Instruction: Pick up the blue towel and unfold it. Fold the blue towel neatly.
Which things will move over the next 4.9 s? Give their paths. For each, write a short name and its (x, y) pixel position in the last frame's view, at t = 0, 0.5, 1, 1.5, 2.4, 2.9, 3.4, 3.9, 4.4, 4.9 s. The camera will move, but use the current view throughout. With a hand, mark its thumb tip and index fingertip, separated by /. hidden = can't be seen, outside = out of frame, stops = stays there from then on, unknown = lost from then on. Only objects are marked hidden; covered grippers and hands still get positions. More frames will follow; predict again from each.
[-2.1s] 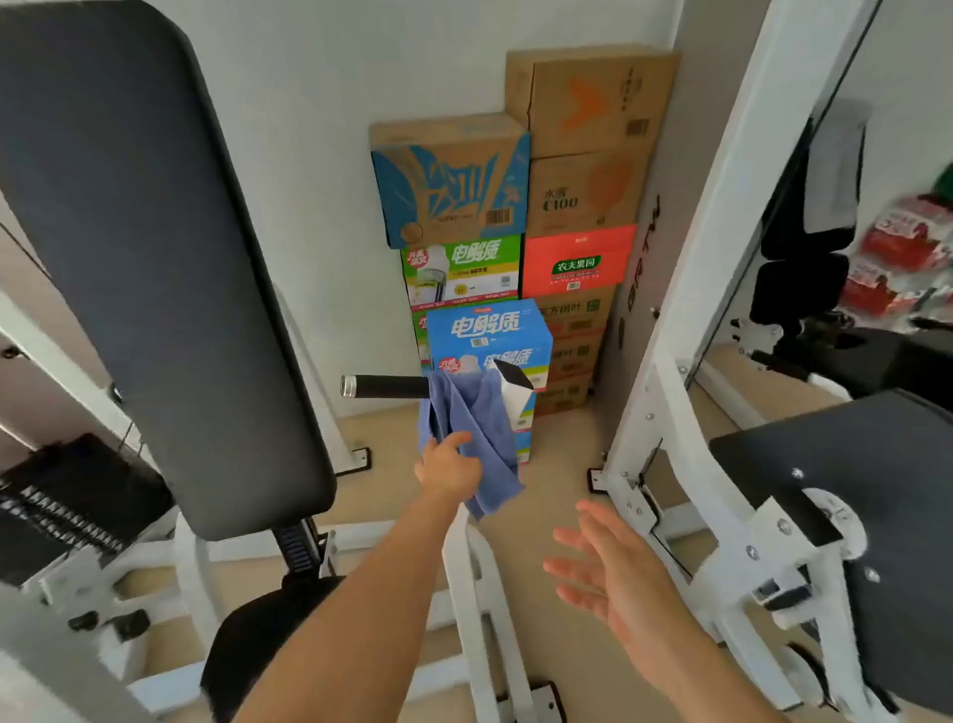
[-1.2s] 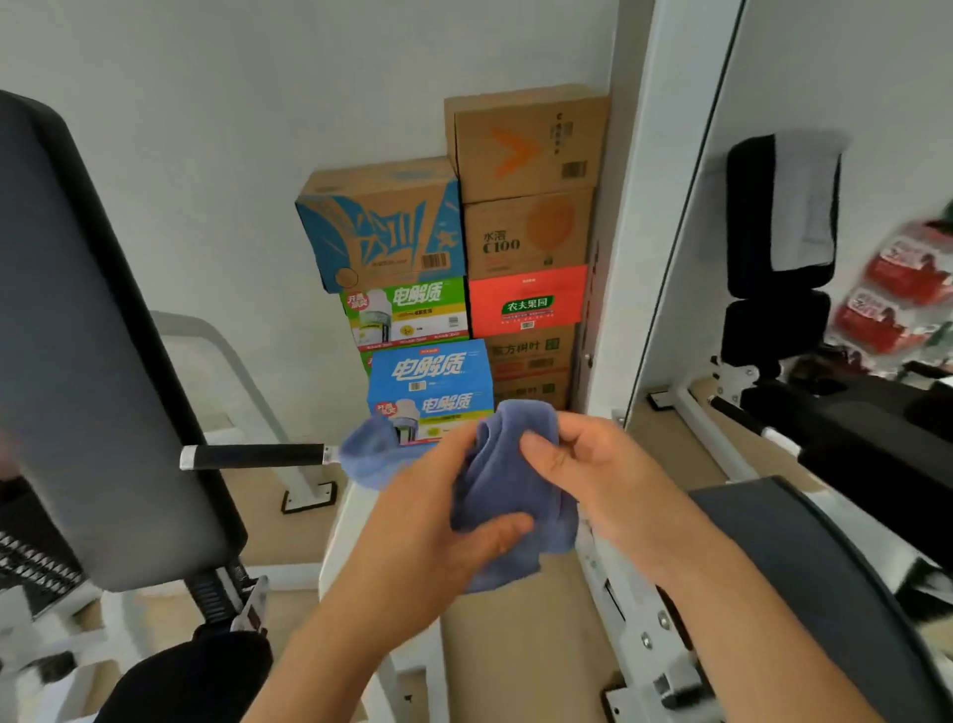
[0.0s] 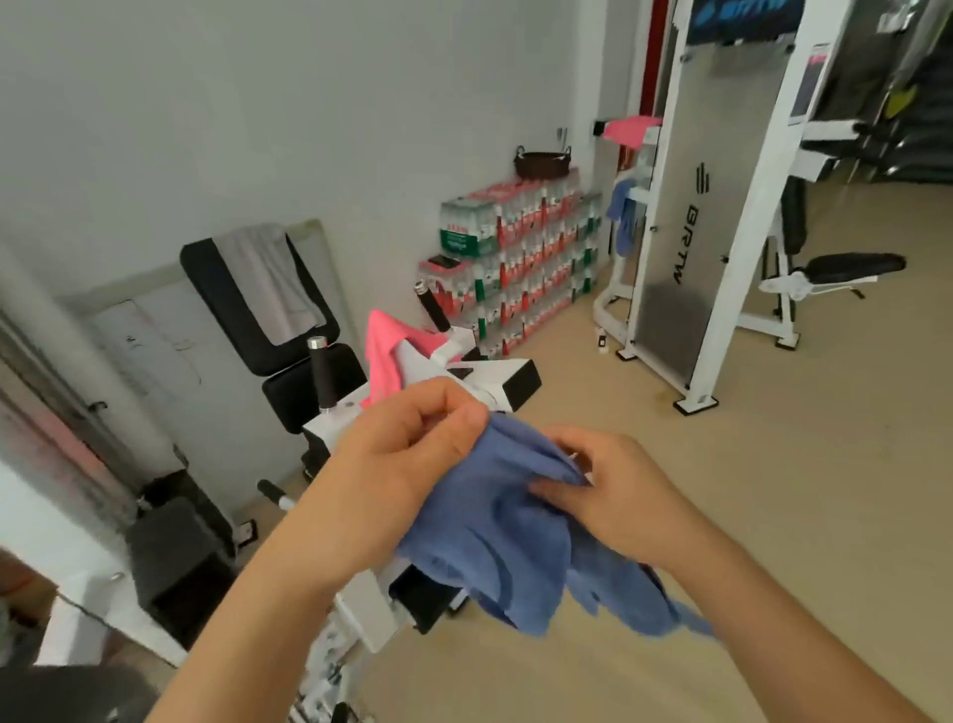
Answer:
blue towel: (514, 529) (595, 297) (599, 214) (551, 180) (509, 179) (500, 192) (507, 193) (502, 181) (489, 177) (493, 194)
left hand: (496, 408)/(487, 445) (536, 223)/(560, 223) (595, 164)/(587, 186) (518, 157)/(521, 170) (477, 165)/(477, 173) (510, 177)/(504, 182) (506, 179)/(503, 180) (482, 195)/(481, 199) (460, 192)/(456, 183) (453, 197)/(448, 197)
right hand: (533, 480)/(520, 469) (643, 252)/(636, 270) (616, 209)/(605, 211) (595, 162)/(592, 162) (523, 154)/(524, 155) (512, 179)/(511, 181) (520, 183)/(521, 178) (474, 191)/(470, 188) (463, 189)/(456, 185) (476, 191)/(466, 191)

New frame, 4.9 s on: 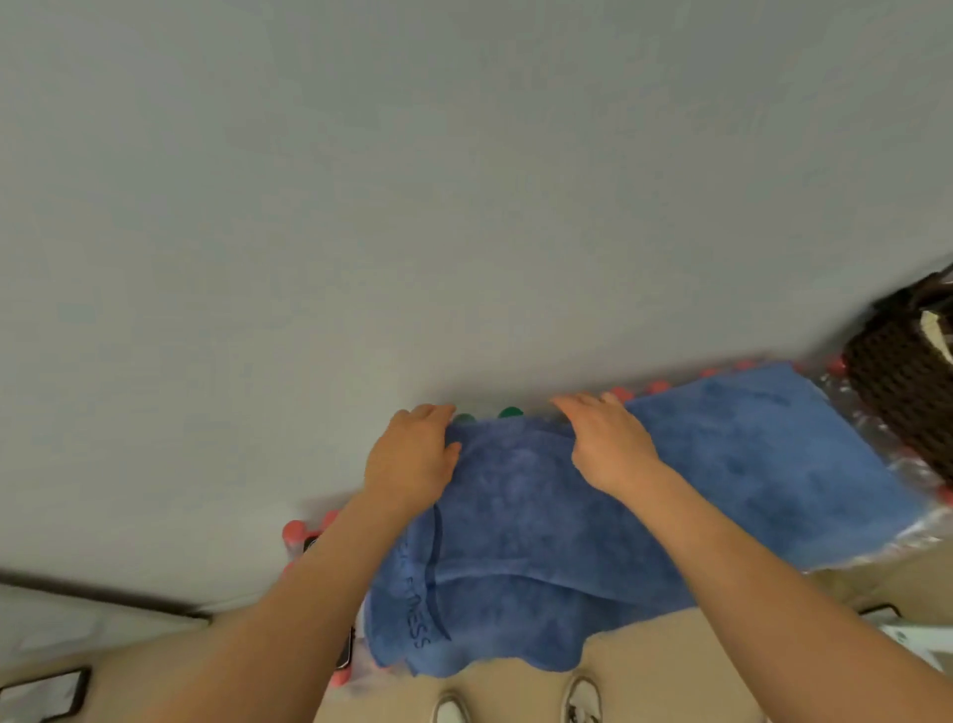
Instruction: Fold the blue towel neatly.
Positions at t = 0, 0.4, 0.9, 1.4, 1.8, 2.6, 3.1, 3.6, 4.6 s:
blue towel: (633, 522) (639, 503) (655, 493) (689, 489) (751, 493) (785, 479) (765, 469) (847, 442) (885, 453)
left hand: (452, 438)/(451, 407) (457, 426)/(407, 442) (429, 415)/(421, 423) (520, 436)/(543, 406) (622, 374)/(630, 387) (789, 371)/(778, 379) (798, 379)/(803, 386) (859, 346)/(877, 345) (761, 404)/(710, 404)
right hand: (585, 434)/(554, 395) (641, 408)/(628, 399) (637, 402)/(646, 377) (497, 449)/(505, 394) (656, 484)/(651, 492) (879, 411)/(861, 411) (789, 361)/(783, 362) (867, 347)/(861, 341) (936, 299)/outside

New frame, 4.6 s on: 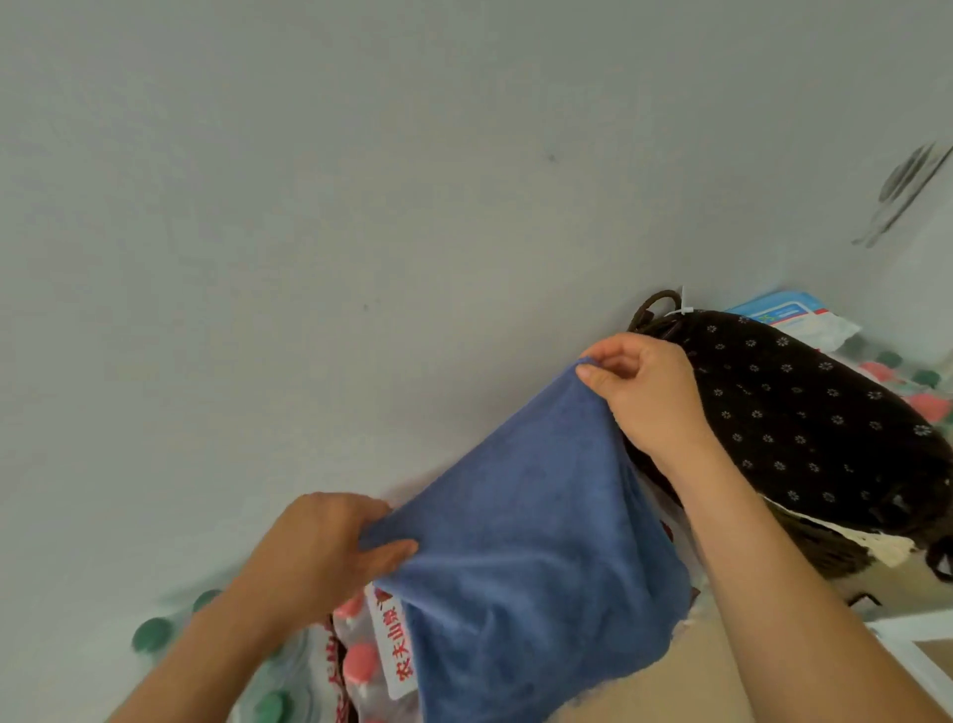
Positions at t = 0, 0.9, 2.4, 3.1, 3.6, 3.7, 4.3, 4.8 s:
blue towel: (536, 559) outside (488, 561) (317, 704) (324, 644) (332, 627) (355, 607) (359, 602)
left hand: (412, 535)/(357, 551) outside (300, 585)/(347, 551) outside outside outside (206, 681)/(227, 671) (197, 671)/(221, 663)
right hand: (578, 368)/(579, 363) (698, 439)/(718, 456) (553, 348)/(557, 346) (222, 661)/(199, 592) (434, 704)/(416, 663) (462, 679)/(442, 628) (513, 631)/(489, 601) (519, 535)/(516, 539)

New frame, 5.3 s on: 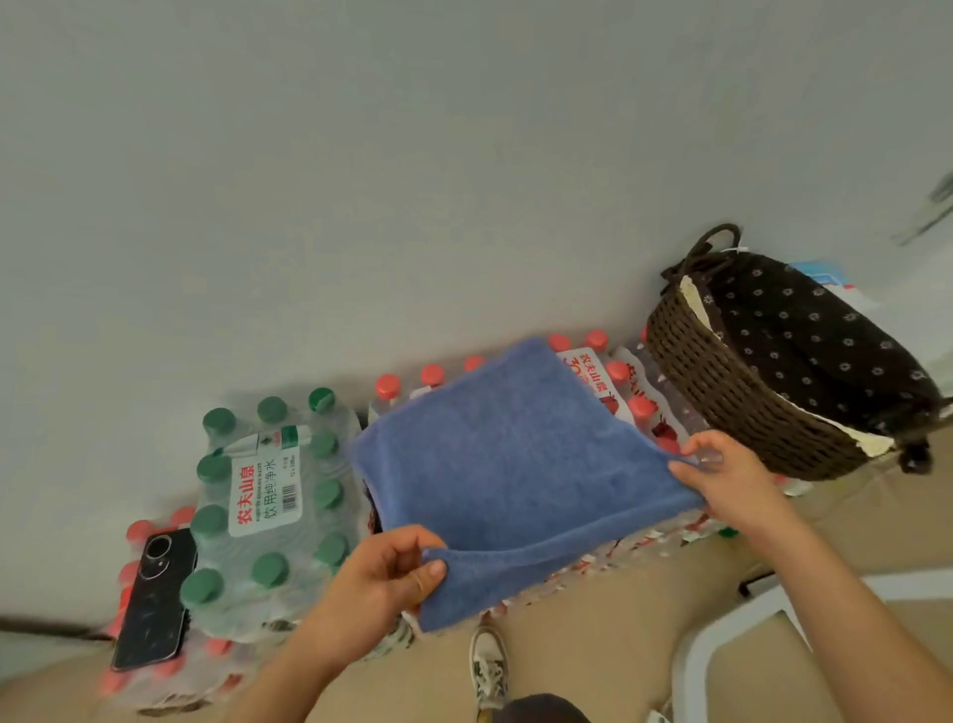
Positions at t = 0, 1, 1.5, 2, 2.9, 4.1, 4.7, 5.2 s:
blue towel: (514, 474) (479, 455) (486, 460) (484, 457) (502, 418) (495, 427) (449, 446) (421, 439)
left hand: (447, 563)/(443, 574) (345, 450)/(354, 456) (399, 428)/(398, 416) (405, 446)/(396, 439) (442, 506)/(443, 487) (389, 427)/(383, 447) (315, 460)/(311, 418) (336, 448)/(351, 383)
right hand: (671, 468)/(680, 463) (555, 353)/(570, 369) (536, 358)/(524, 344) (544, 360)/(535, 365) (611, 448)/(606, 429) (550, 407)/(547, 380) (390, 493)/(396, 452) (306, 512)/(339, 401)

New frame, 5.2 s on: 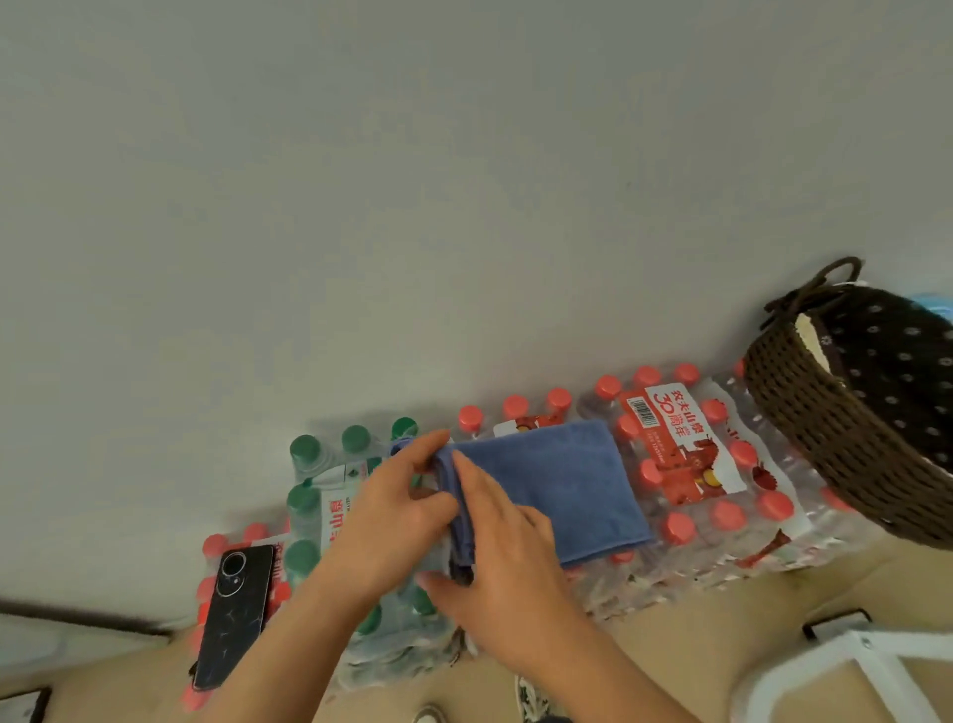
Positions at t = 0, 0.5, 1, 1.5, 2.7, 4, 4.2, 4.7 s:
blue towel: (536, 495) (556, 502) (558, 527) (553, 528) (545, 486) (544, 487) (543, 486) (548, 456)
left hand: (451, 502)/(458, 428) (493, 487)/(493, 471) (535, 467)/(534, 456) (526, 454)/(527, 441) (516, 583)/(520, 538) (508, 467)/(492, 476) (511, 464)/(491, 449) (495, 498)/(507, 457)
right hand: (417, 566)/(448, 447) (562, 514)/(566, 528) (603, 474)/(593, 475) (594, 468)/(588, 464) (614, 534)/(591, 511) (570, 453)/(574, 448) (569, 459)/(561, 408) (602, 470)/(579, 441)

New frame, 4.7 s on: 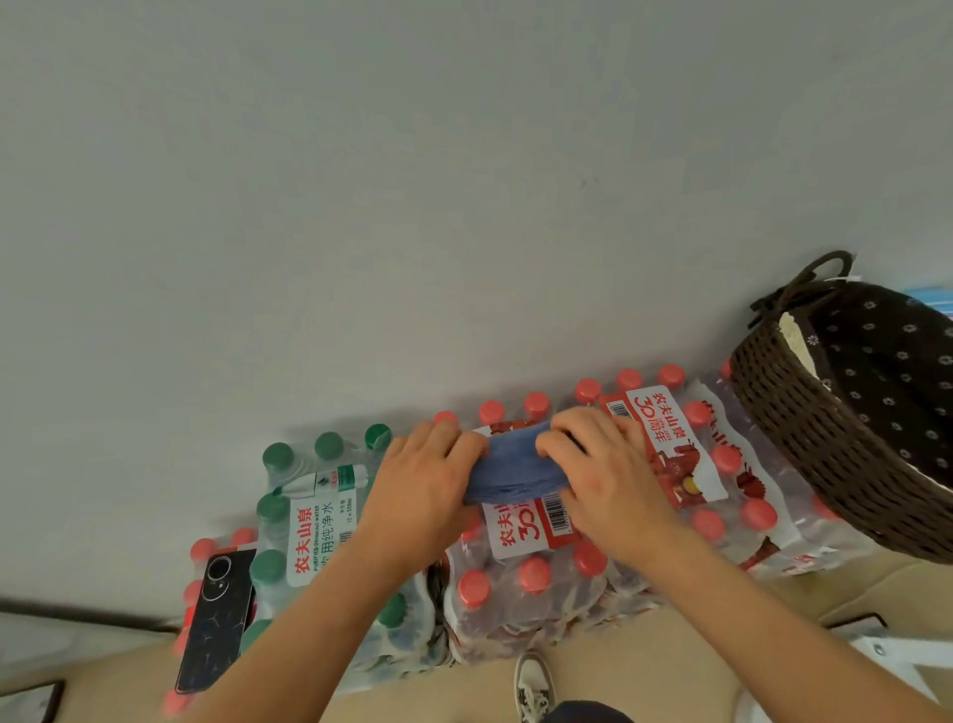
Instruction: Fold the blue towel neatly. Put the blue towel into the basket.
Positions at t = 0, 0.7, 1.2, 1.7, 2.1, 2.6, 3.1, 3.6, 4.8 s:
blue towel: (514, 465) (508, 524) (524, 553) (733, 422) outside (884, 302) (859, 349) (848, 363) hidden
left hand: (460, 509)/(472, 466) (477, 517)/(463, 481) (474, 551)/(456, 520) (719, 374)/(717, 373) outside (836, 377)/(805, 374) (845, 350)/(817, 345) (801, 363)/(806, 350) (754, 338)/(728, 403)
right hand: (570, 479)/(544, 450) (536, 510)/(531, 466) (572, 566)/(576, 509) (727, 454)/(794, 374) outside (912, 330)/(918, 295) (819, 388)/(807, 357) (877, 360)/(854, 347) (801, 282)/(766, 292)

